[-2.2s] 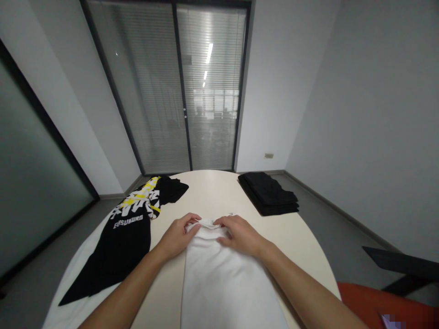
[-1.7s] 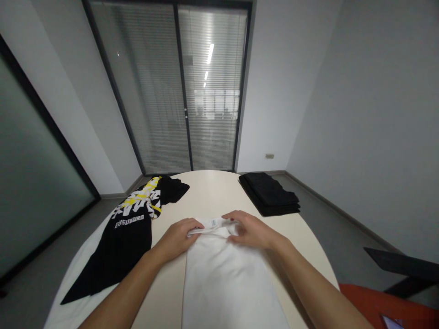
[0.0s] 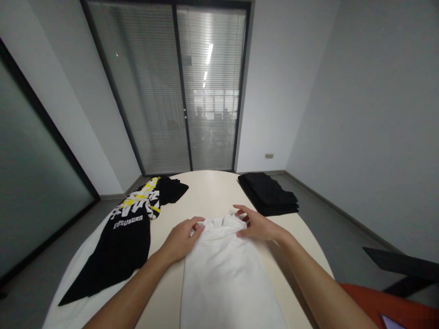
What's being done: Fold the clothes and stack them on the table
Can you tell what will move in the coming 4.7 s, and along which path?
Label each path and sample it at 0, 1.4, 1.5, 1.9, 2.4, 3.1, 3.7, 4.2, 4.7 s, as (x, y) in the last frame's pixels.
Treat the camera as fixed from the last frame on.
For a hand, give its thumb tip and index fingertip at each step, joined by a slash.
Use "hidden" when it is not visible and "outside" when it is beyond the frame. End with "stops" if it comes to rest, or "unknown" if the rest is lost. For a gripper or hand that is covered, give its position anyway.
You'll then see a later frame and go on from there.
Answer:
left hand: (202, 226)/(206, 223) (227, 220)/(224, 220) (228, 218)/(223, 219) (226, 217)/(221, 220) (223, 218)/(221, 219) (219, 221)/(221, 217) (208, 217)/(209, 213) (197, 226)/(199, 220) (188, 218)/(192, 213)
right hand: (239, 237)/(234, 208) (242, 218)/(237, 201) (241, 220)/(236, 198) (241, 236)/(232, 213) (240, 216)/(241, 218) (236, 213)/(239, 216) (239, 215)/(240, 218) (237, 212)/(236, 212) (236, 213)/(236, 215)

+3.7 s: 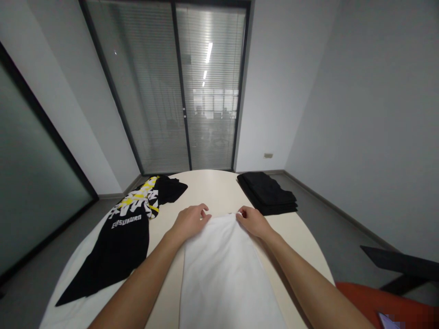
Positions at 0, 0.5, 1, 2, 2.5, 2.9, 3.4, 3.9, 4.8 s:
white T-shirt: (224, 273) (224, 272) (223, 272) (221, 270) (224, 255) (225, 254) (226, 254) (225, 257) (226, 260)
left hand: (207, 216)/(208, 212) (196, 226)/(198, 220) (187, 218)/(191, 212) (192, 217)/(195, 208) (227, 249)/(230, 226) (244, 304)/(259, 273) outside/(280, 298) (210, 229)/(209, 218) (197, 216)/(199, 209)
right hand: (238, 215)/(239, 217) (236, 211)/(235, 212) (235, 213)/(235, 215) (227, 219)/(225, 210) (223, 220)/(221, 208) (226, 216)/(221, 209) (234, 216)/(234, 205) (227, 225)/(226, 210) (239, 208)/(237, 201)

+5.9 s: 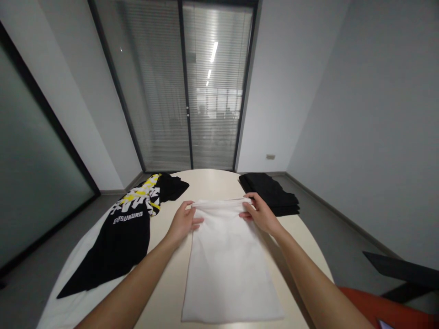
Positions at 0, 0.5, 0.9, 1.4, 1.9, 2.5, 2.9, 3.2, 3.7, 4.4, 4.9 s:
white T-shirt: (226, 259) (223, 249) (217, 231) (216, 235) (217, 236) (216, 236) (217, 237) (215, 236) (216, 238) (221, 238) (221, 240)
left hand: (196, 206)/(195, 204) (193, 207)/(192, 204) (193, 212)/(195, 204) (185, 243)/(186, 239) (184, 257)/(187, 252) (189, 218)/(190, 209) (188, 219)/(190, 216) (187, 214)/(190, 209) (207, 250)/(213, 227) (212, 251)/(217, 230) (209, 239)/(212, 223)
right hand: (243, 202)/(244, 198) (245, 205)/(241, 202) (248, 213)/(246, 209) (251, 250)/(246, 243) (250, 255)/(243, 247) (238, 212)/(238, 217) (240, 213)/(239, 212) (236, 211)/(232, 205) (229, 264)/(217, 223) (227, 230)/(223, 216) (225, 245)/(220, 220)

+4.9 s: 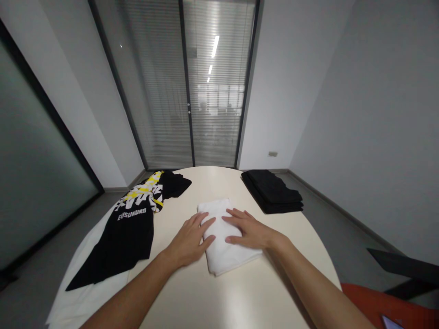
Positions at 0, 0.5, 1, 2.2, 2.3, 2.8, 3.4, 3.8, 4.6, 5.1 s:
white T-shirt: (224, 236) (222, 235) (224, 224) (220, 223) (220, 222) (223, 221) (226, 222) (228, 238) (226, 238) (227, 243)
left hand: (212, 235)/(215, 219) (207, 222)/(208, 210) (201, 219)/(199, 219) (212, 225)/(212, 208) (213, 224)/(214, 209) (221, 242)/(228, 223) (212, 235)/(222, 229) (220, 238)/(218, 220) (230, 255)/(226, 224) (229, 245)/(225, 225)
right hand: (228, 241)/(223, 216) (242, 277)/(222, 225) (246, 217)/(239, 203) (227, 223)/(227, 206) (229, 218)/(228, 204) (232, 216)/(230, 204) (235, 214)/(235, 208) (236, 222)/(244, 230) (233, 216)/(238, 214) (233, 215)/(237, 210)

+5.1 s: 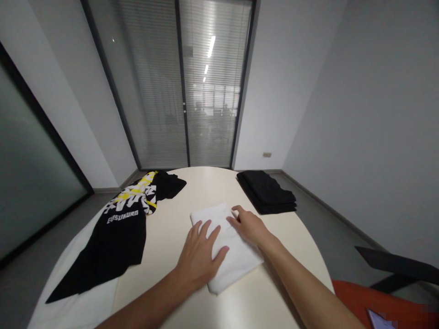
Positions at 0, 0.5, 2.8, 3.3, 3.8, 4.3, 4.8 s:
white T-shirt: (223, 246) (224, 245) (269, 184) (273, 182) (270, 183) stops
left hand: (225, 248)/(220, 227) (217, 237)/(215, 218) (209, 232)/(206, 218) unknown
right hand: (229, 217)/(233, 211) (225, 217)/(224, 212) (267, 172)/(271, 167) (251, 171)/(254, 173) (252, 173)/(260, 175) (251, 174)/(254, 172) (229, 204)/(230, 200)

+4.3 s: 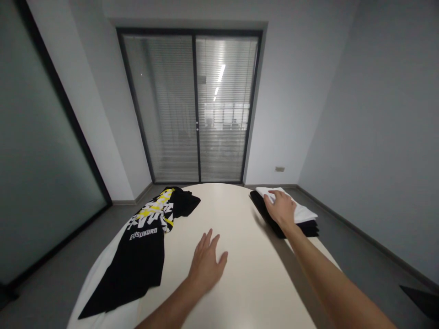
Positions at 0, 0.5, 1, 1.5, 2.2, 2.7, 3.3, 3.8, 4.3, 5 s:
black T-shirt with yellow and white print: (143, 242) (141, 241) (145, 241) (149, 238) (168, 241) (180, 244) (196, 248) (201, 247) (208, 255) (216, 257)
left hand: (223, 251)/(218, 235) (168, 224)/(163, 220) (191, 229)/(194, 223) (182, 227)/(182, 219) (204, 246)/(197, 234) (222, 265)/(228, 250) (237, 301)/(247, 272) (224, 269)/(219, 261) (238, 297)/(251, 285) outside/(264, 290)
right hand: (266, 195)/(268, 192) (244, 225)/(244, 221) (245, 227)/(244, 225) (244, 228)/(243, 228) (243, 230)/(242, 229) (230, 248)/(217, 241) (235, 236)/(238, 235) (259, 224)/(256, 222) (247, 237)/(242, 227) (260, 223)/(256, 218)

